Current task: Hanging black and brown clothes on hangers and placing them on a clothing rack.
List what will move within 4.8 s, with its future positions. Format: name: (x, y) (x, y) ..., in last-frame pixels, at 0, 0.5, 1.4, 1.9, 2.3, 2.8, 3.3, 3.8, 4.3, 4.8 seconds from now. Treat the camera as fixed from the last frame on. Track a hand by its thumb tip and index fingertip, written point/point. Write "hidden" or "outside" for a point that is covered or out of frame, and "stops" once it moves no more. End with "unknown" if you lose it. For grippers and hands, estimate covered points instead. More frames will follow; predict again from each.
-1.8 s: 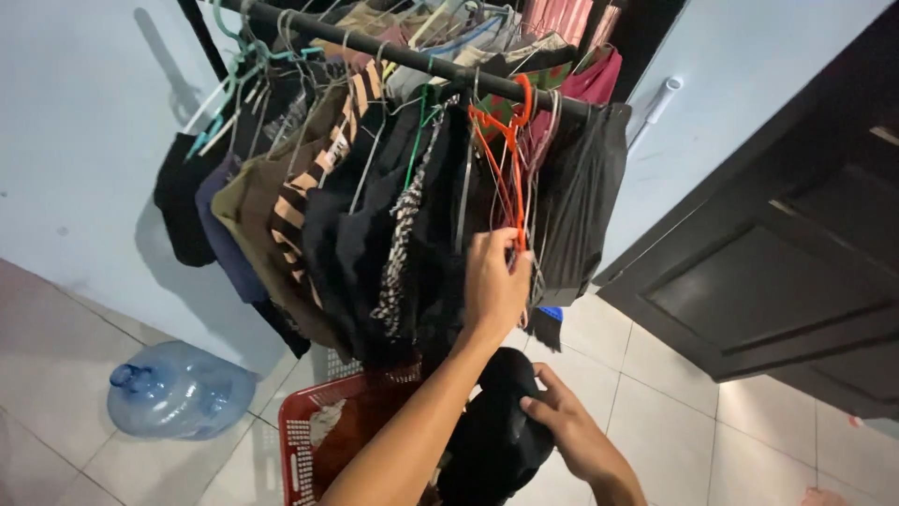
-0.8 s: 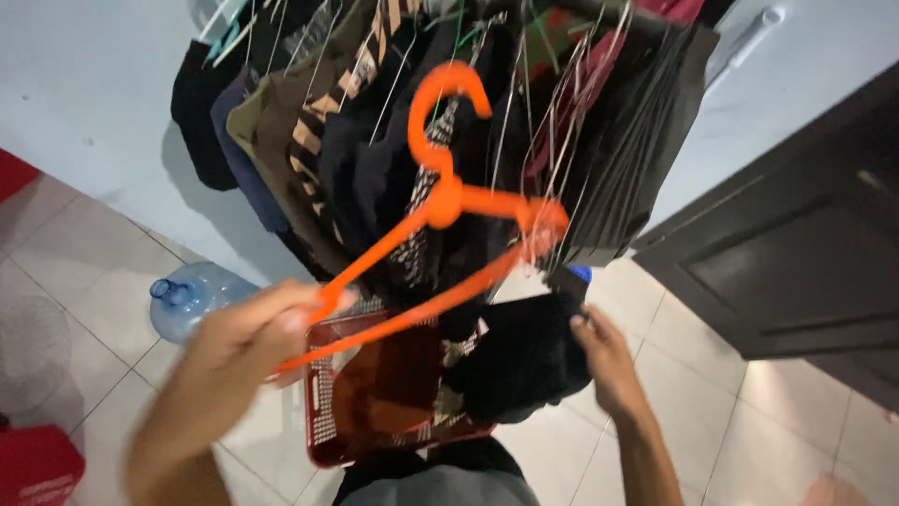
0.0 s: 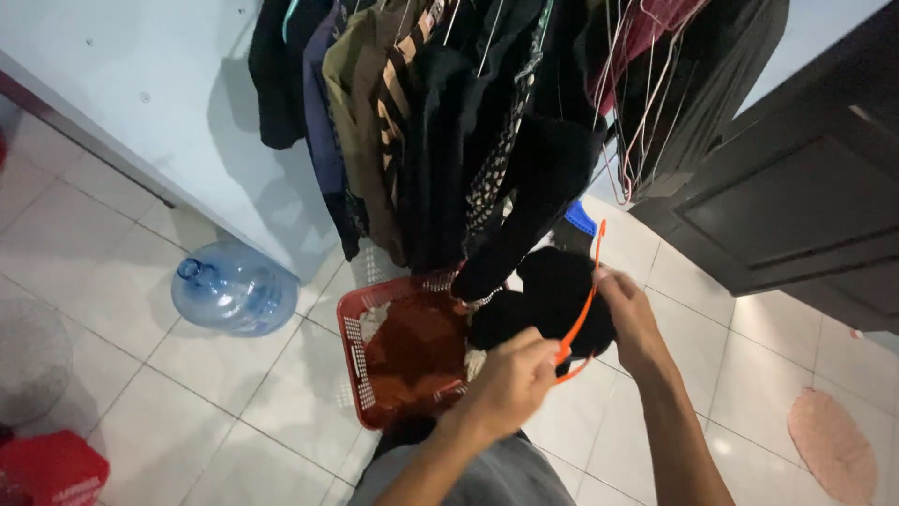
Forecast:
orange plastic hanger: (583, 312) (597, 428) (597, 312) (553, 295) (519, 348) (579, 413) (617, 359) (615, 290) (627, 250) (621, 272)
black zippered garment: (548, 302) (542, 350) (457, 244) (479, 257) (462, 297) (500, 367) (547, 313) (579, 307) (493, 280) (513, 268)
left hand: (543, 360)/(556, 363) (498, 361)/(501, 306) (323, 137)/(325, 127) (465, 159)/(489, 154) (459, 146)/(464, 153) (489, 315)/(495, 286) (456, 329)/(452, 341) (415, 392)/(420, 362) (324, 254)/(325, 250) (307, 218)/(322, 204)
right hand: (597, 270)/(587, 281) (607, 298)/(638, 333) (636, 212)/(660, 266) (577, 237)/(591, 251) (510, 299)/(573, 267) (557, 326)/(599, 342) (635, 259)/(659, 291) (655, 216)/(675, 256) (666, 190)/(689, 200) (679, 192)/(703, 239)

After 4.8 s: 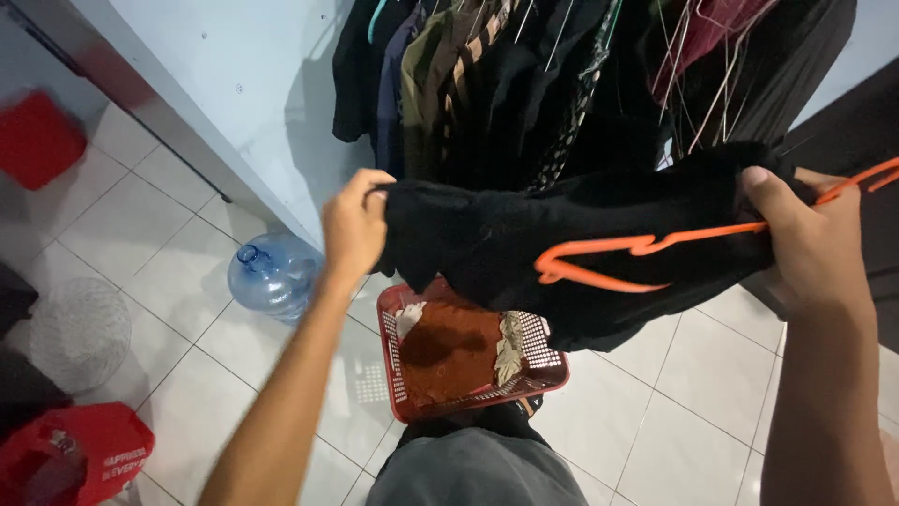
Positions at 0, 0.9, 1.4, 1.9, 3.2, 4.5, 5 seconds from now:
orange plastic hanger: (695, 242) (699, 284) (625, 266) (614, 259) (500, 266) (502, 278) (505, 283)
black zippered garment: (576, 246) (606, 296) (507, 294) (569, 300) (507, 305) (514, 319) (516, 319)
left hand: (378, 195)/(392, 182) (479, 215)/(468, 242) (597, 293)/(585, 286) (554, 299)/(564, 297) (463, 309)/(489, 318) (476, 321)/(484, 341) (476, 326)/(493, 341)
right hand: (749, 175)/(775, 219) (719, 238)/(777, 276) (578, 257)/(604, 291) (576, 276)/(596, 265) (557, 295)/(555, 286) (566, 338)/(575, 306) (585, 331)/(583, 318)

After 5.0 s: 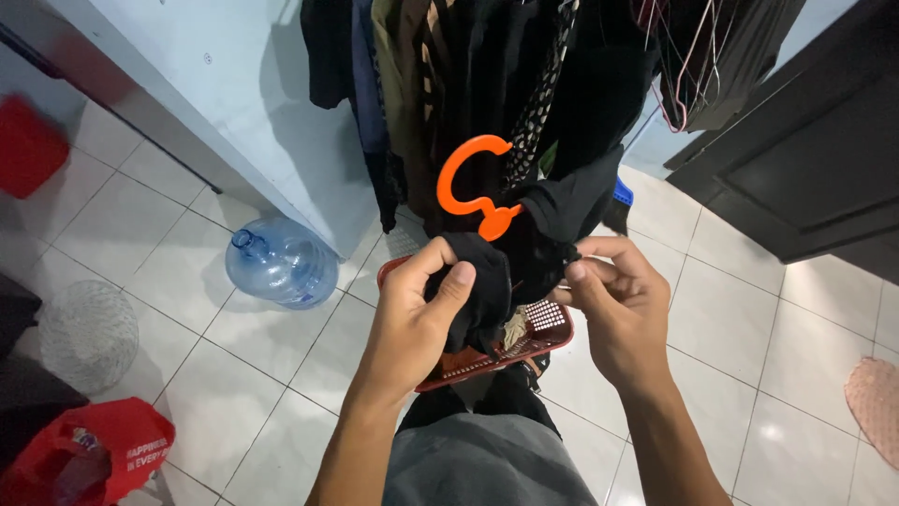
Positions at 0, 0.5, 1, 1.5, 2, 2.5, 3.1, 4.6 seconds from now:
orange plastic hanger: (494, 225) (520, 211) (363, 65) (280, 129) (261, 177) (166, 195) (312, 284) (487, 270)
black zippered garment: (508, 260) (512, 261) (475, 172) (408, 194) (380, 231) (348, 198) (446, 323) (513, 343)
left hand: (467, 266)/(485, 282) (527, 265)/(510, 261) (409, 183)/(393, 169) (348, 213)/(339, 216) (320, 225)/(317, 250) (248, 269)/(250, 275) (354, 306)/(343, 307) (501, 304)/(515, 309)
right hand: (579, 268)/(577, 256) (530, 258)/(528, 246) (514, 300)/(514, 315) (495, 281)/(486, 286) (485, 323)/(475, 330) (450, 266)/(436, 266) (559, 259)/(547, 263) (544, 307)/(544, 320)

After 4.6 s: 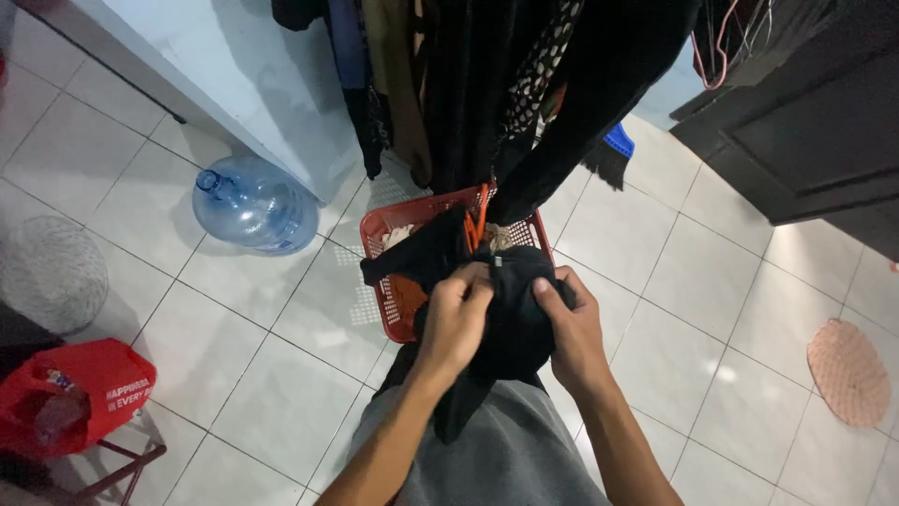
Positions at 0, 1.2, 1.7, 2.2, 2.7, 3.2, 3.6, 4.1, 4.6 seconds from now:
orange plastic hanger: (475, 236) (500, 246) (502, 255) (493, 247) (512, 231) (492, 230) (476, 232) (502, 236) (431, 202)
black zippered garment: (499, 316) (442, 303) (530, 334) (454, 300) (522, 322) (524, 326) (519, 332) (528, 336) (511, 311)
left hand: (488, 276)/(503, 280) (548, 308)/(532, 300) (534, 306)/(537, 311) (527, 290)/(532, 295) (545, 286)/(552, 269) (545, 279)/(546, 271) (517, 271)/(522, 267) (533, 294)/(543, 287) (463, 255)/(467, 253)
right hand: (535, 279)/(533, 291) (548, 295)/(548, 279) (585, 277)/(568, 284) (531, 277)/(528, 291) (545, 297)/(543, 304) (543, 282)/(537, 301) (577, 304)/(535, 272) (555, 311)/(541, 294) (782, 245)/(784, 251)

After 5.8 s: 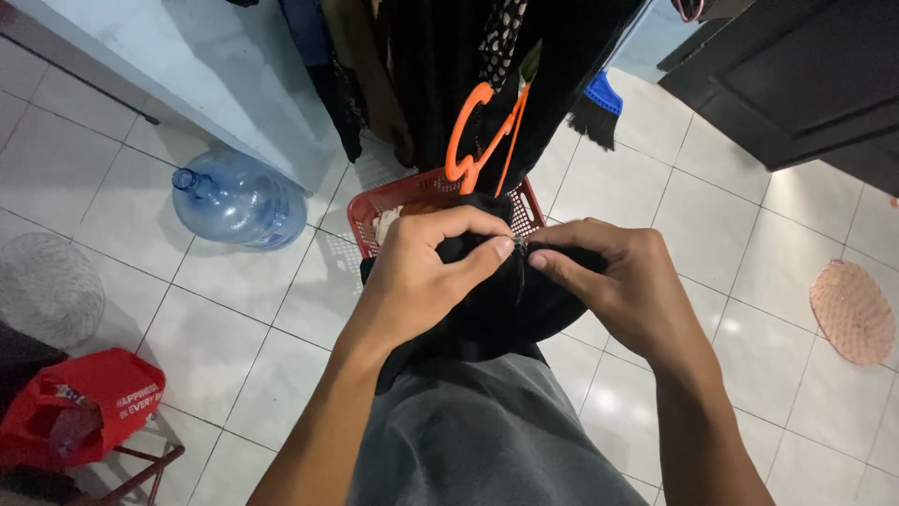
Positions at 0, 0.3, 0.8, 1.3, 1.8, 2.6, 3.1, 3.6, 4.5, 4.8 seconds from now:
orange plastic hanger: (480, 171) (484, 175) (482, 175) (498, 191) (495, 199) (497, 220) (485, 219) (497, 230) (496, 235) (490, 230)
black zippered garment: (499, 302) (502, 300) (493, 299) (491, 303) (500, 298) (502, 304) (503, 303) (510, 320) (516, 327) (508, 325)
left hand: (506, 240)/(512, 246) (508, 247)/(513, 255) (502, 255)/(503, 256) (497, 258)/(504, 258) (497, 249)/(506, 256) (515, 274)/(514, 283) (517, 270)/(523, 273) (532, 298)/(532, 284) (522, 291)/(525, 291) (518, 285)/(521, 283)
right hand: (532, 261)/(522, 242) (531, 268)/(516, 255) (527, 277)/(506, 259) (516, 277)/(507, 256) (523, 257)/(520, 262) (527, 264)/(523, 268) (533, 276)/(529, 272) (551, 277)/(544, 278) (541, 294)/(539, 281) (525, 309)/(530, 278)

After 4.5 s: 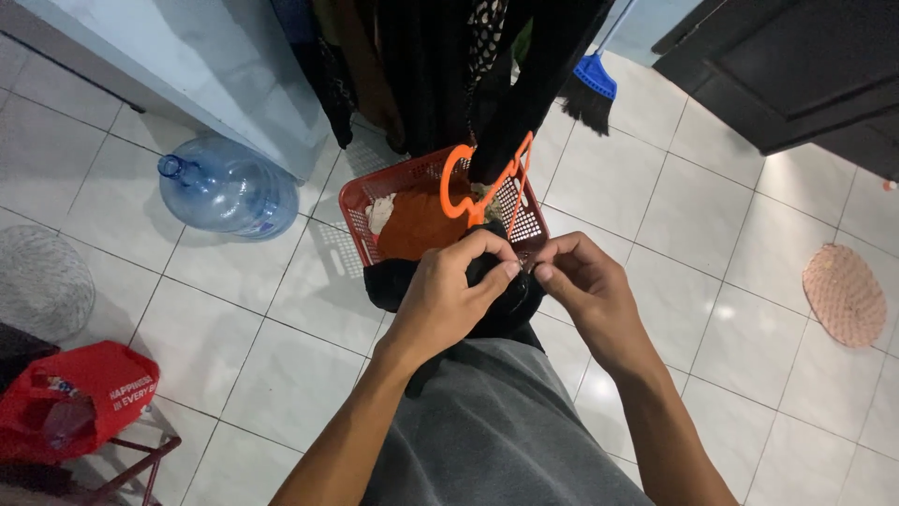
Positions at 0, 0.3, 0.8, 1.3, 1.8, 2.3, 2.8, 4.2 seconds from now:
orange plastic hanger: (485, 208) (478, 203) (479, 196) (467, 196) (485, 212) (476, 203) (475, 207) (510, 210)
black zippered garment: (506, 302) (497, 301) (498, 291) (499, 268) (517, 289) (495, 287) (501, 277) (512, 294)
left hand: (511, 265)/(514, 265) (507, 259)/(510, 257) (509, 253)/(515, 254) (535, 258)/(509, 237) (522, 262)/(524, 252) (508, 250)/(505, 250) (506, 252)/(506, 252) (533, 270)/(535, 270)
right hand: (531, 268)/(529, 256) (515, 285)/(520, 253) (521, 264)/(520, 257) (537, 241)/(542, 237) (527, 243)/(529, 243) (507, 273)/(504, 233) (517, 266)/(502, 225) (539, 256)/(533, 254)

